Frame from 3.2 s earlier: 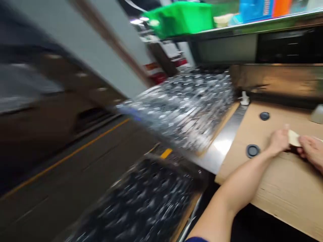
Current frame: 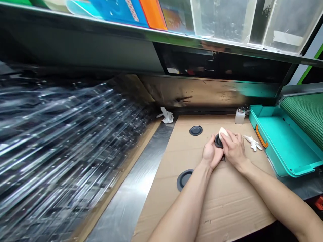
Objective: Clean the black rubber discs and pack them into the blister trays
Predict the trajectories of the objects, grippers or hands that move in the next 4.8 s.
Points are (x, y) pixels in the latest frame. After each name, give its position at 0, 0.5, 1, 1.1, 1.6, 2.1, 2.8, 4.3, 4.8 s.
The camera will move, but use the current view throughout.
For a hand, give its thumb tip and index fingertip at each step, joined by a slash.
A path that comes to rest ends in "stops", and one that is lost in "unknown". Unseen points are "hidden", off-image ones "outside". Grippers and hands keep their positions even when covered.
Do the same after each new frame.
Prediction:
black rubber disc: (219, 141) (221, 143) (224, 144) (226, 144) (223, 143) (224, 142) (223, 143) (224, 146) (223, 142)
cream half-round sponge: (224, 133) (228, 133) (234, 131) (237, 135) (230, 136) (241, 138) (232, 143) (252, 150) (252, 150)
small white cloth: (253, 143) (253, 143) (253, 143) (253, 143) (253, 143) (253, 143) hidden (227, 140) (227, 139)
left hand: (215, 135)/(222, 130) (217, 137)/(225, 132) (218, 137)/(225, 134) (220, 137)/(227, 135) (220, 137)/(227, 136) (216, 137)/(226, 136) (217, 136)/(227, 135) (220, 139)/(229, 139) (218, 139)/(228, 137)
right hand: (224, 142)/(220, 136) (224, 145)/(221, 138) (230, 140)/(228, 133) (232, 139)/(235, 128) (225, 143)/(226, 137) (238, 137)/(238, 133) (229, 144)/(226, 141) (228, 142)/(227, 141) (223, 148)/(221, 146)

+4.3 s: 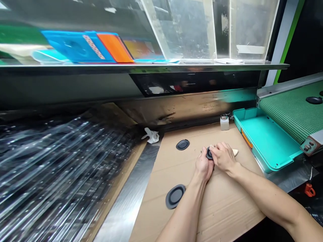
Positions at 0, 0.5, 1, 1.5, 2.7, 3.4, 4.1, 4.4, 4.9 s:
black rubber disc: (209, 154) (208, 150) (209, 152) (207, 152) (205, 149) (204, 153) (214, 162) stops
cream half-round sponge: (234, 153) (234, 153) (234, 153) hidden (224, 141) (220, 154) hidden hidden hidden
small white cloth: (211, 147) (211, 147) (211, 146) (217, 146) (244, 144) (219, 144) (217, 149) stops
left hand: (205, 148)/(213, 146) (203, 148)/(212, 145) (204, 148)/(211, 146) (198, 148)/(207, 142) (199, 145)/(205, 141) (197, 147)/(211, 148) (211, 146)/(219, 161) (215, 147)/(221, 164) (216, 147)/(220, 167)
right hand: (213, 149)/(212, 148) (208, 156)/(206, 155) (211, 152)/(211, 151) (218, 147)/(218, 148) (221, 145)/(222, 141) (221, 146)/(217, 144) (216, 155)/(218, 158) (219, 157)/(220, 160) (219, 156)/(220, 161)

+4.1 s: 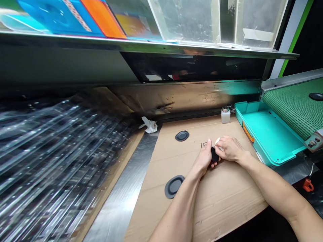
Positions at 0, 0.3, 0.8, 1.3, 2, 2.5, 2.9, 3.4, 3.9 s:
black rubber disc: (215, 155) (216, 156) (216, 156) (217, 158) (215, 155) (203, 147) (205, 144) (208, 142) (211, 142)
cream half-round sponge: hidden hidden hidden hidden hidden (218, 144) (210, 141) (222, 138) (222, 137)
small white cloth: (218, 142) (218, 143) (218, 141) (218, 143) (218, 143) (231, 143) (240, 143) stops
left hand: (212, 138)/(220, 154) (216, 139)/(221, 157) (217, 140)/(220, 160) (218, 140)/(221, 160) (211, 136)/(221, 153) (193, 141)/(211, 142) (200, 138)/(209, 135) (220, 143)/(204, 129) (221, 143)/(210, 134)
right hand: (216, 148)/(218, 151) (220, 150)/(220, 153) (220, 149)/(220, 154) (220, 150)/(221, 153) (220, 148)/(220, 151) (216, 145)/(218, 141) (209, 149)/(206, 144) (220, 144)/(220, 142) (220, 143)/(219, 140)

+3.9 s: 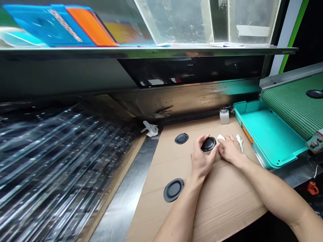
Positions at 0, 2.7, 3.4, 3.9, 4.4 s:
black rubber disc: (315, 94) outside (201, 145) (200, 149) (205, 157)
cream half-round sponge: (221, 138) hidden (230, 138) (198, 158) (198, 158)
small white cloth: (240, 142) (240, 142) (240, 142) (233, 140) (229, 115)
left hand: (218, 145)/(207, 136) (297, 98)/(294, 94) (201, 138)/(202, 140) (212, 139)/(209, 142) (222, 143)/(218, 145)
right hand: (219, 144)/(219, 141) (221, 150)/(219, 147) (222, 142)/(222, 139) (232, 141)/(235, 137) (229, 114)/(228, 112)

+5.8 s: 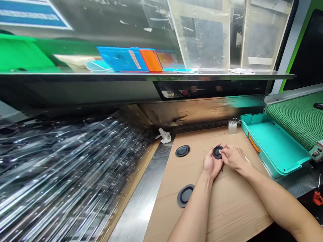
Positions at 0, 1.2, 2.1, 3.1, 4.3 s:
black rubber disc: (218, 153) (222, 161) (222, 162) (220, 160) (214, 153)
cream half-round sponge: (246, 159) hidden hidden hidden (219, 150)
small white cloth: (221, 152) (230, 167) (231, 168) (232, 166) (251, 150)
left hand: (213, 147)/(220, 143) (218, 146)/(227, 162) (218, 146)/(228, 162) (213, 147)/(225, 155) (213, 149)/(221, 145)
right hand: (220, 154)/(219, 154) (224, 154)/(224, 156) (224, 156)/(224, 157) (228, 153)/(228, 154) (217, 156)/(217, 153)

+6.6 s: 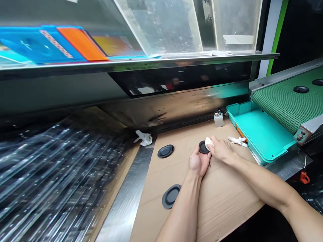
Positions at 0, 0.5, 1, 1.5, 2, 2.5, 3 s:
black rubber disc: (203, 147) (205, 149) (198, 149) (206, 145) (197, 148) (193, 149) (167, 178)
cream half-round sponge: (209, 143) (209, 147) (214, 145) stops
left hand: (199, 146)/(206, 138) (201, 145)/(208, 140) (189, 147)/(198, 141) (214, 148)/(193, 134) (193, 144)/(195, 138) (185, 148)/(195, 142) (179, 175)/(168, 171)
right hand: (207, 148)/(209, 144) (210, 146)/(210, 145) (215, 142)/(217, 142) (215, 144)/(217, 144) (227, 139)/(226, 137) (226, 139)/(223, 137) (225, 137)/(224, 136)

